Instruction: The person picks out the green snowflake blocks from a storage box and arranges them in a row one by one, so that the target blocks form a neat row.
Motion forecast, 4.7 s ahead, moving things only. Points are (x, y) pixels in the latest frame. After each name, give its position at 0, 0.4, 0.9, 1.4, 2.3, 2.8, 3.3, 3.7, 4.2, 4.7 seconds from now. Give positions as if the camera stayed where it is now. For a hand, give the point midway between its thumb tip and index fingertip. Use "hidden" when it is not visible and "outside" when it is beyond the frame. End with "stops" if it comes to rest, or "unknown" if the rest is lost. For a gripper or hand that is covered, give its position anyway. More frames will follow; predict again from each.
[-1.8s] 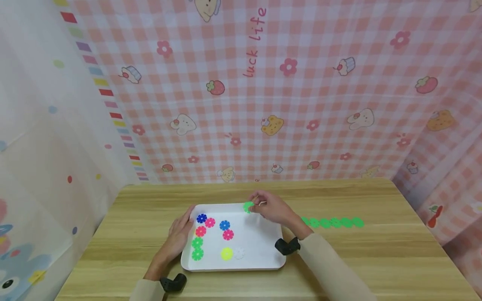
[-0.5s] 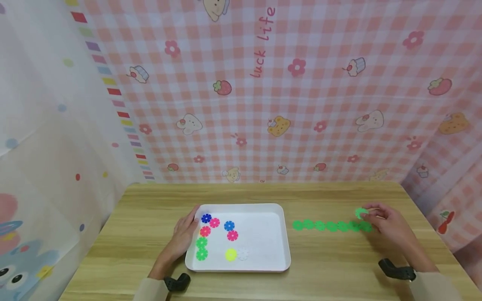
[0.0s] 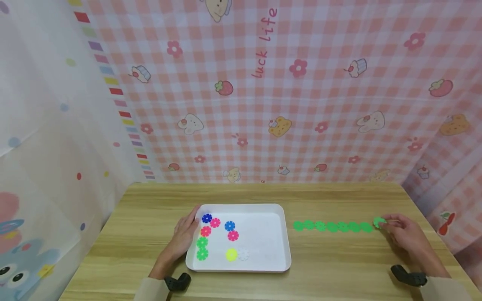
right hand: (371, 215) (370, 219) (372, 220) (372, 218) (322, 201) (283, 204) (247, 214) (224, 229) (207, 247) (203, 249)

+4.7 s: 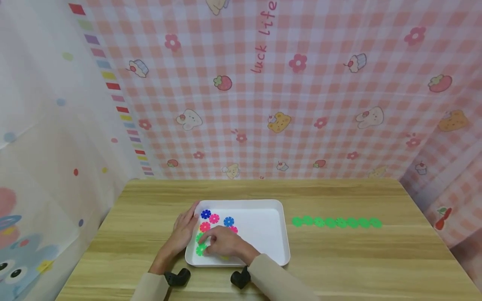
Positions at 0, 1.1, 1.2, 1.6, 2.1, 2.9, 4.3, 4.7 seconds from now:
green snowflake block: (201, 250) (205, 251) (206, 251) (206, 249) (214, 241) (265, 217) hidden (392, 219)
right hand: (202, 245) (206, 246) (206, 246) (206, 244) (213, 236) (262, 212) unknown

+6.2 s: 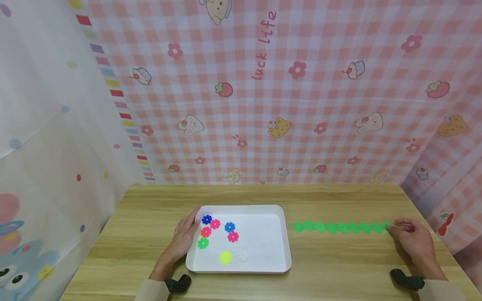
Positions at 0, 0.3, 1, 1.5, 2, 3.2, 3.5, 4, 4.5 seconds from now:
right hand: (383, 219) (380, 214) (322, 199) (270, 199) (230, 212) (203, 239) (205, 240) (206, 239) (208, 237)

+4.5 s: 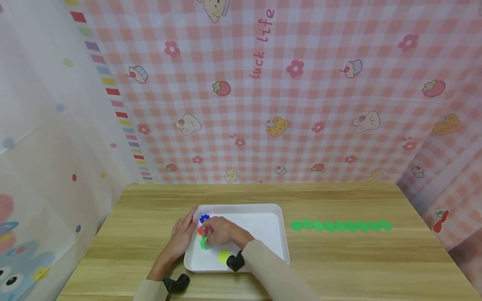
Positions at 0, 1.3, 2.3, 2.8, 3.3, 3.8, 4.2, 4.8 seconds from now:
green snowflake block: (204, 243) (267, 211) (355, 210) (387, 217) (393, 221) (398, 225) stops
right hand: (206, 237) (266, 207) (350, 204) (379, 210) unknown

